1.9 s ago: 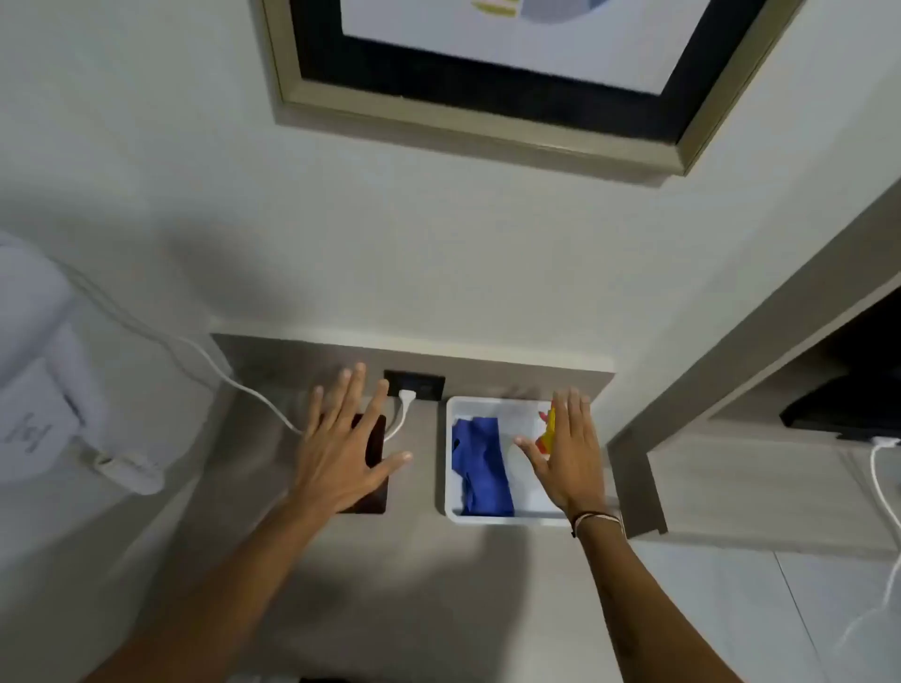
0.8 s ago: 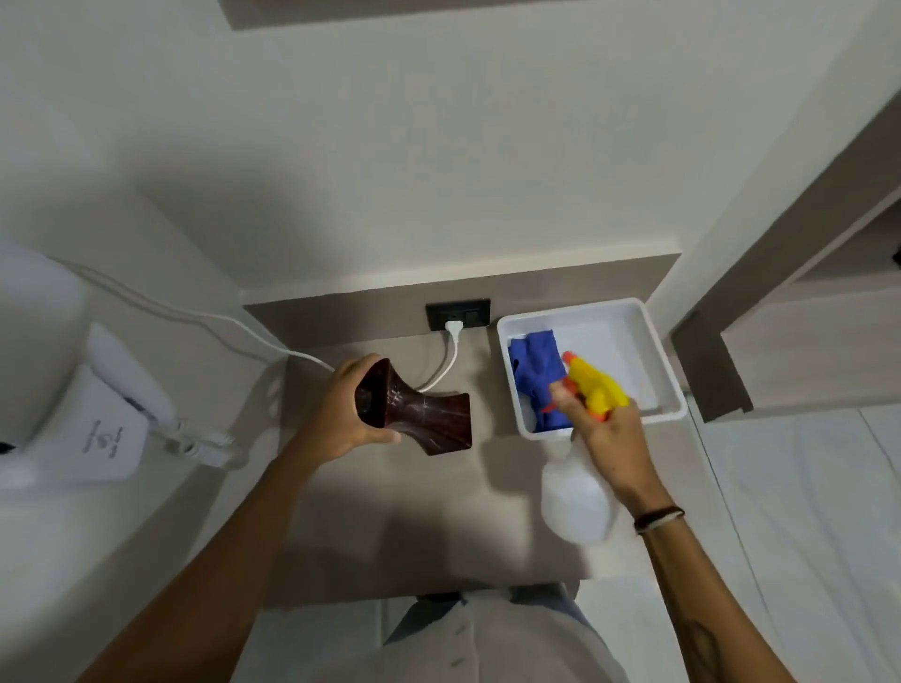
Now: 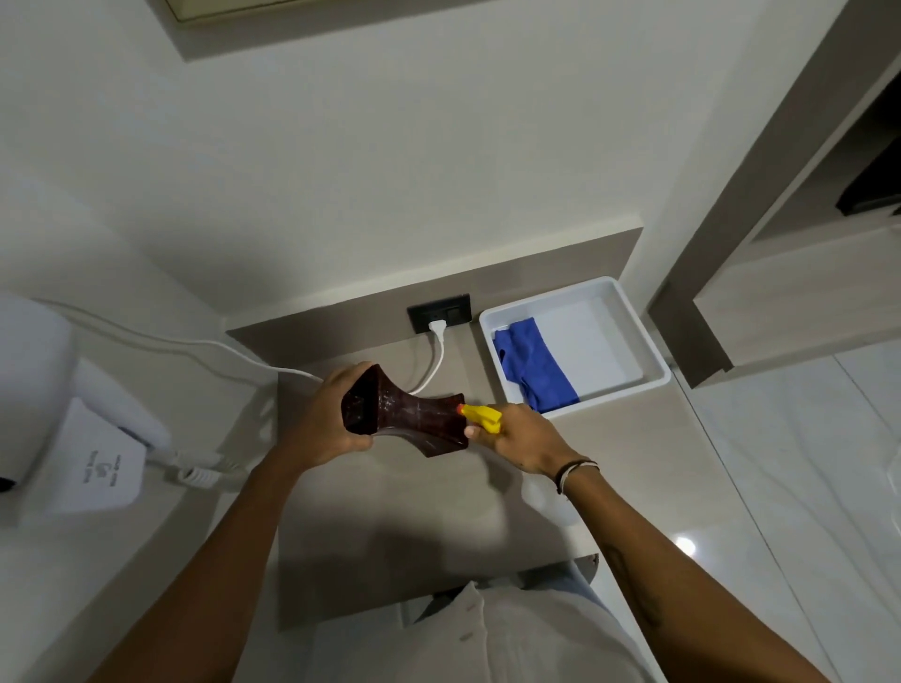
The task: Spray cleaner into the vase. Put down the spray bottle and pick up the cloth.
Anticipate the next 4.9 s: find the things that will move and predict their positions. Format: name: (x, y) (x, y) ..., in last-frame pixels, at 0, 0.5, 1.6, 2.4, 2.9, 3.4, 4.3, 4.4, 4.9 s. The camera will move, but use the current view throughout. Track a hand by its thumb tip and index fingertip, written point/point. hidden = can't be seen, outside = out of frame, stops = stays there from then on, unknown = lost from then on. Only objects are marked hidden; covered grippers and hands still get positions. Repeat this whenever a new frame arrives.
dark red vase: (405, 414) (406, 416) (413, 415) (420, 412) (407, 423) (414, 429) (436, 410) stops
spray bottle with yellow head: (529, 469) (518, 469) (521, 487) (529, 473) (489, 488) (537, 489) (596, 324) stops
left hand: (374, 448)/(372, 369) (387, 418)/(370, 381) (395, 431)/(372, 404) (403, 450)/(381, 383) (400, 401)/(366, 416) (405, 404)/(364, 416) (457, 443)/(410, 372) (458, 443)/(413, 373) (470, 419)/(403, 370)
right hand: (465, 425)/(474, 420) (456, 428)/(459, 418) (457, 448)/(474, 448) (478, 441)/(490, 429) (425, 464)/(443, 457) (479, 467)/(495, 458) (595, 312)/(600, 284) (596, 312)/(598, 282) (520, 373)/(518, 335)

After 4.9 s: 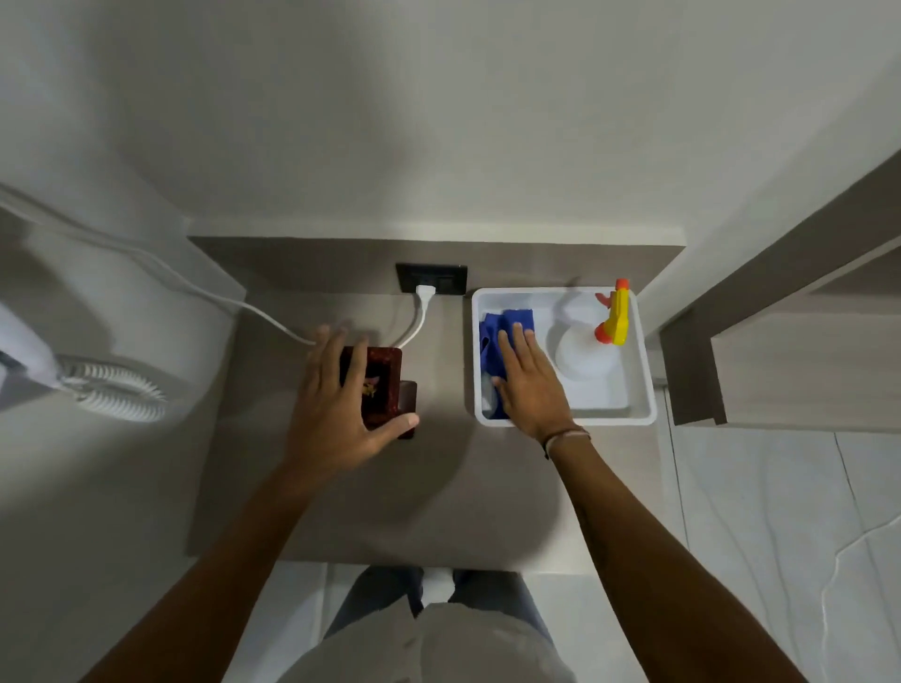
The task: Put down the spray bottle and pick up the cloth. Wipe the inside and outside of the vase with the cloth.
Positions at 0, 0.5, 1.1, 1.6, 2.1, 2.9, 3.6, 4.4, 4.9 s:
dark red vase: (383, 389) (383, 389) (347, 415) (375, 423) (341, 422) (370, 428) (375, 442) (343, 439) (380, 439)
blue cloth: (500, 352) (503, 345) (407, 423) (329, 419) (392, 412) (430, 421) (321, 428) (420, 474) (342, 424)
left hand: (418, 417)/(362, 339) (416, 423)/(367, 335) (326, 465)/(327, 380) (328, 467)/(335, 386) (315, 471)/(295, 393) (343, 472)/(323, 371) (325, 473)/(323, 389) (319, 425)/(289, 357) (320, 469)/(317, 402)
right hand: (496, 372)/(506, 330) (498, 366)/(505, 320) (416, 453)/(419, 400) (337, 469)/(336, 399) (402, 455)/(396, 396) (441, 432)/(453, 386) (337, 474)/(347, 410) (432, 470)/(439, 422) (349, 472)/(357, 404)

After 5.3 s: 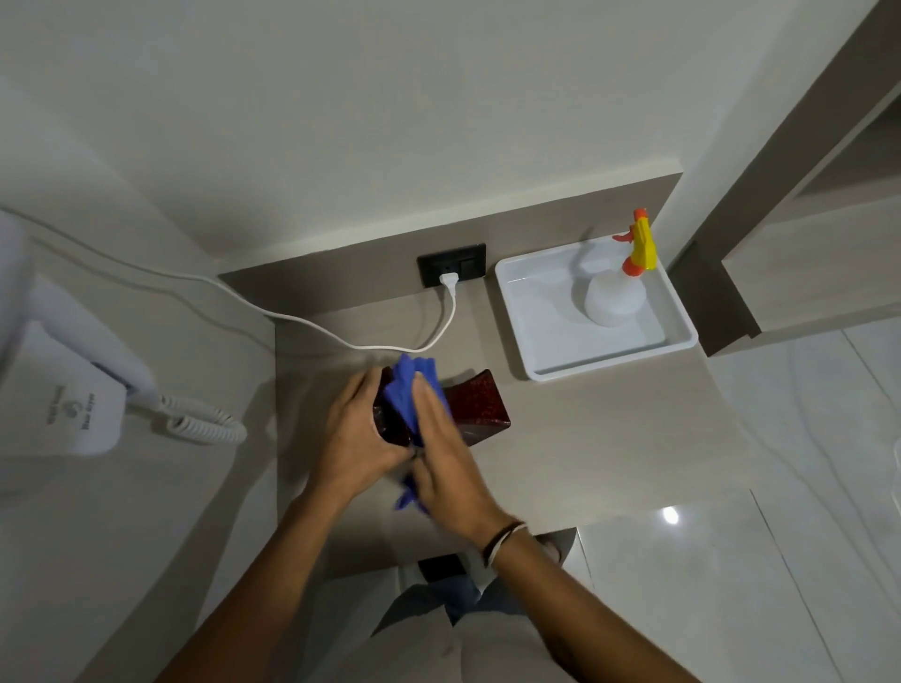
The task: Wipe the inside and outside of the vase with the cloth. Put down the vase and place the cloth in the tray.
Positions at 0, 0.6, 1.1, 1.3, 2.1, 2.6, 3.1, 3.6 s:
dark red vase: (456, 407) (428, 413) (430, 408) (424, 409) (411, 412) (426, 404) (440, 370) (455, 358)
blue cloth: (408, 403) (482, 392) (492, 431) (481, 415) (459, 395) (478, 395) (555, 394) (540, 306)
left hand: (415, 451)/(389, 376) (408, 454)/(379, 378) (429, 461)/(375, 353) (417, 454)/(374, 377) (408, 453)/(366, 383) (426, 446)/(378, 369) (462, 403)/(411, 315) (495, 369)/(426, 315)
right hand: (426, 451)/(419, 384) (497, 433)/(496, 377) (504, 409)/(487, 377) (494, 414)/(497, 367) (470, 447)/(460, 384) (504, 440)/(489, 380) (578, 402)/(556, 353) (536, 329)/(533, 293)

